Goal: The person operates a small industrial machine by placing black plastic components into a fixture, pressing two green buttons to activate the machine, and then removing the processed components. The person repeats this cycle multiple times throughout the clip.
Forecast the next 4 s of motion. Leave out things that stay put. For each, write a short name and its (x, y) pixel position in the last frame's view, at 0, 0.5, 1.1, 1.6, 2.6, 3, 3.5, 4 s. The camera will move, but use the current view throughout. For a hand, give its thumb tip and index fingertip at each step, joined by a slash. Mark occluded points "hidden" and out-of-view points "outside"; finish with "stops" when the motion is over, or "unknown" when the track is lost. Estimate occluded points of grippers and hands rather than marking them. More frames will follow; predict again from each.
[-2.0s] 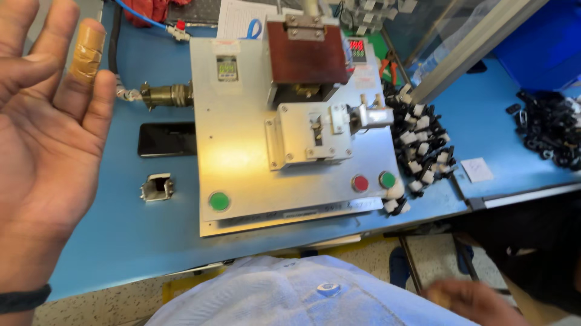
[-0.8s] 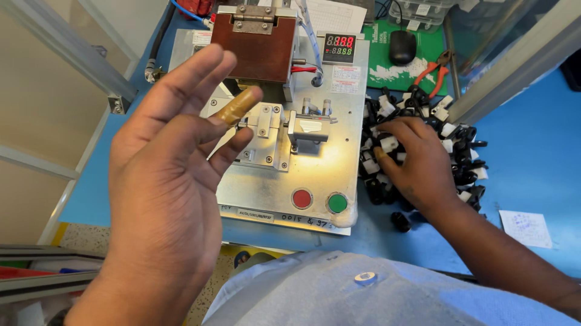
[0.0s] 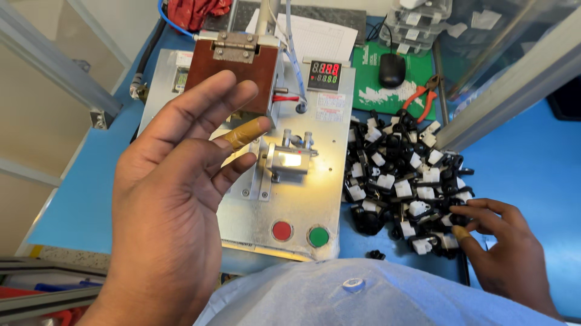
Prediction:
black plastic component with white connector: (457, 218) (356, 157) (269, 156) (268, 167) (262, 158) (262, 158) (259, 160) (264, 166)
left hand: (215, 146)/(228, 81) (193, 167)/(206, 109) (98, 224)/(107, 199) (143, 208)/(147, 206) (139, 202)/(153, 203) (145, 203)/(158, 201) (132, 139)/(152, 143) (160, 205)/(177, 198)
right hand: (453, 230)/(455, 209) (360, 164)/(356, 142) (215, 138)/(221, 129) (204, 147)/(207, 138) (198, 141)/(199, 136) (206, 145)/(206, 132) (201, 143)/(203, 130) (320, 212)/(345, 192)

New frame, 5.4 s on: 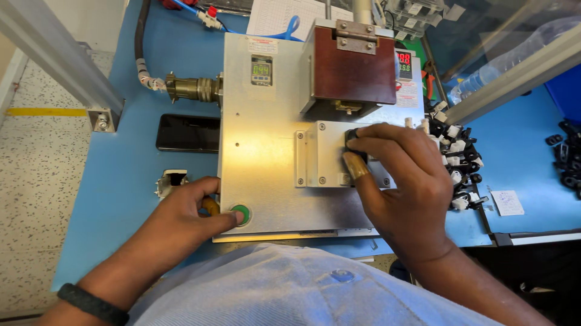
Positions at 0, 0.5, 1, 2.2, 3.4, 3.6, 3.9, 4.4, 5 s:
black plastic component with white connector: (354, 149) (354, 149) (352, 146) (352, 146) (281, 111) (171, 167) (144, 222) (205, 212) (206, 207)
left hand: (245, 217)/(245, 199) (245, 217)/(245, 199) (241, 215)/(243, 199) (238, 207)/(223, 201) (305, 105)/(284, 102) (165, 158)/(161, 157) (148, 195)/(149, 193) (245, 208)/(240, 210) (245, 213)/(242, 207)
right hand: (353, 156)/(357, 147) (363, 150)/(354, 144) (404, 167)/(406, 153) (401, 203)/(394, 193) (365, 142)/(358, 124) (353, 144)/(350, 124) (350, 147)/(345, 126) (391, 228)/(397, 205) (363, 182)/(359, 158)

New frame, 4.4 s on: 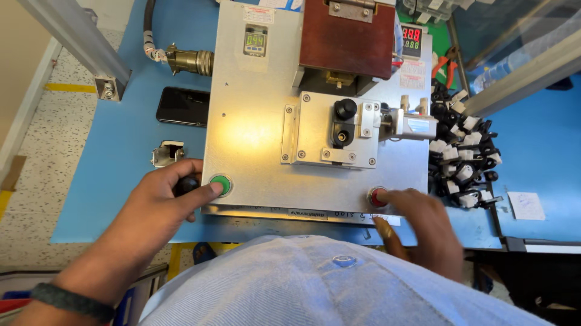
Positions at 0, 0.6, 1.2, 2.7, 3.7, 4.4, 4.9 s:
black plastic component with white connector: (187, 186) (189, 181) (189, 175) (186, 180) (186, 172) (189, 173) (255, 96)
black plastic component with white connector: (343, 123) (341, 125) (339, 120) (327, 125) (324, 120) (347, 127) (347, 127)
left hand: (224, 185)/(222, 187) (225, 189)/(224, 184) (222, 184)/(219, 179) (223, 194)/(221, 181) (215, 187)/(220, 181) (226, 188)/(227, 179) (309, 127)/(301, 91)
right hand: (375, 219)/(383, 194) (341, 164)/(335, 137) (351, 187)/(348, 152) (318, 133)/(323, 118) (337, 124)/(340, 117) (403, 197)/(398, 187) (437, 148)/(454, 129)

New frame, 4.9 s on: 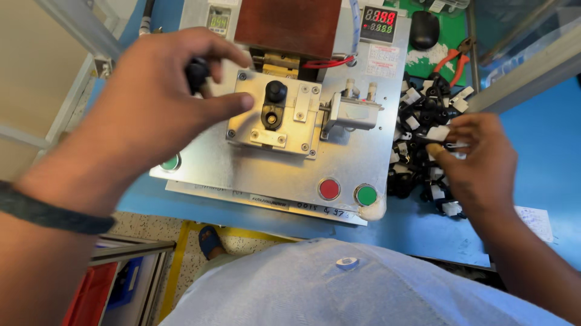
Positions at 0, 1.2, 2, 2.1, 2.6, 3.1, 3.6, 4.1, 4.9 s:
black plastic component with white connector: (197, 74) (138, 161) (143, 148) (142, 151) (125, 147) (130, 155) (134, 154) (146, 154) (126, 141)
black plastic component with white connector: (273, 104) (145, 154) (150, 147) (150, 149) (127, 157) (135, 154) (141, 156) (150, 155) hidden
black plastic component with white connector: (439, 138) (290, 114) (293, 111) (293, 111) (282, 108) (268, 113) (270, 110) stops
left hand: (251, 108)/(244, 70) (175, 171)/(179, 163) (183, 167)/(185, 162) (180, 163)/(184, 159) (138, 140)/(151, 143) (165, 164)/(176, 162) (175, 169)/(179, 165) (178, 166)/(182, 162) (169, 154)/(158, 154)
right hand: (430, 146)/(452, 124) (273, 120)/(268, 83) (373, 193)/(382, 188) (373, 169)/(403, 132) (252, 126)/(248, 106) (249, 105)/(244, 96) (259, 114)/(250, 104) (367, 179)/(389, 166) (393, 184)/(393, 172)

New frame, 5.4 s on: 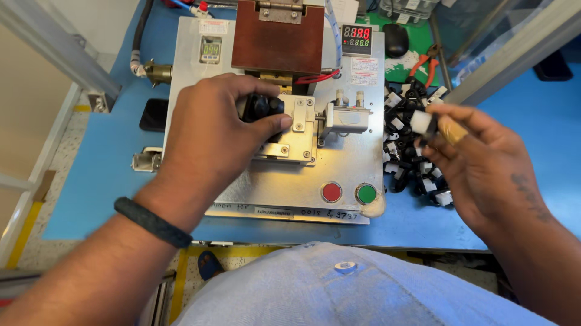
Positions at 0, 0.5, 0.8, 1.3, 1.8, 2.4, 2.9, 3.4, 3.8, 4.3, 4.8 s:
black plastic component with white connector: (255, 108) (107, 50) (121, 168) (145, 165) (141, 167) (126, 167) (137, 166) (134, 166) (145, 166) (140, 164) (196, 100)
black plastic component with white connector: hidden (126, 48) (136, 167) (161, 166) (156, 169) (145, 164) (156, 165) (152, 167) (162, 169) (158, 167) (219, 98)
black plastic component with white connector: (274, 113) (151, 67) (143, 183) hidden hidden (130, 201) (135, 196) hidden hidden hidden hidden
black plastic component with white connector: (428, 128) (294, 129) (282, 125) (288, 122) (288, 122) (277, 118) (275, 121) stops
left hand: (286, 121)/(271, 91) (156, 47)/(143, 43) (153, 167)/(156, 164) (185, 182)/(177, 169) (182, 185)/(179, 173) (155, 164)/(161, 162) (170, 172)/(175, 176) (173, 185)/(173, 184) (186, 189)/(177, 182) (184, 187)/(173, 181) (250, 114)/(233, 98)
right hand: (445, 122)/(435, 113) (277, 123)/(278, 102) (255, 118)/(252, 97) (366, 180)/(389, 153) (369, 194)/(368, 180) (257, 124)/(250, 112) (277, 120)/(258, 102) (290, 140)/(288, 108) (379, 200)/(382, 196) (369, 191)/(371, 186) (383, 157)/(384, 147)

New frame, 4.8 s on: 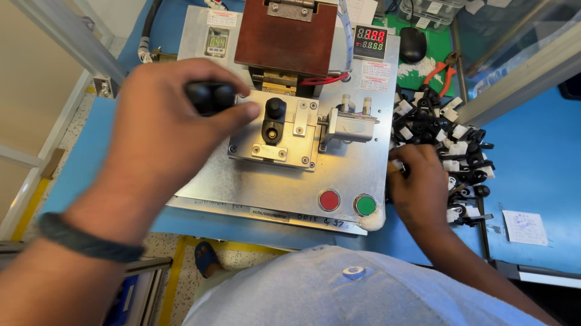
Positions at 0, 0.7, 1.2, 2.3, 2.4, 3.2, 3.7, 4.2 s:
black plastic component with white connector: (199, 95) (134, 94) (123, 162) hidden hidden hidden hidden hidden
black plastic component with white connector: (223, 94) (156, 91) (144, 162) hidden hidden hidden hidden hidden
black plastic component with white connector: (273, 120) (172, 124) hidden hidden hidden hidden hidden hidden
black plastic component with white connector: (399, 168) (300, 127) (282, 124) stops
left hand: (254, 114)/(238, 95) (179, 99)/(173, 97) (172, 177)/(167, 168) (9, 209)/(0, 205) outside (23, 191)/(13, 186) (185, 176)/(188, 168) (181, 177)/(192, 171)
right hand: (391, 168)/(394, 158) (293, 129)/(289, 101) (286, 132)/(287, 92) (265, 145)/(263, 129) (270, 144)/(270, 128) (285, 126)/(275, 116) (382, 190)/(392, 176) (378, 207)/(376, 194)

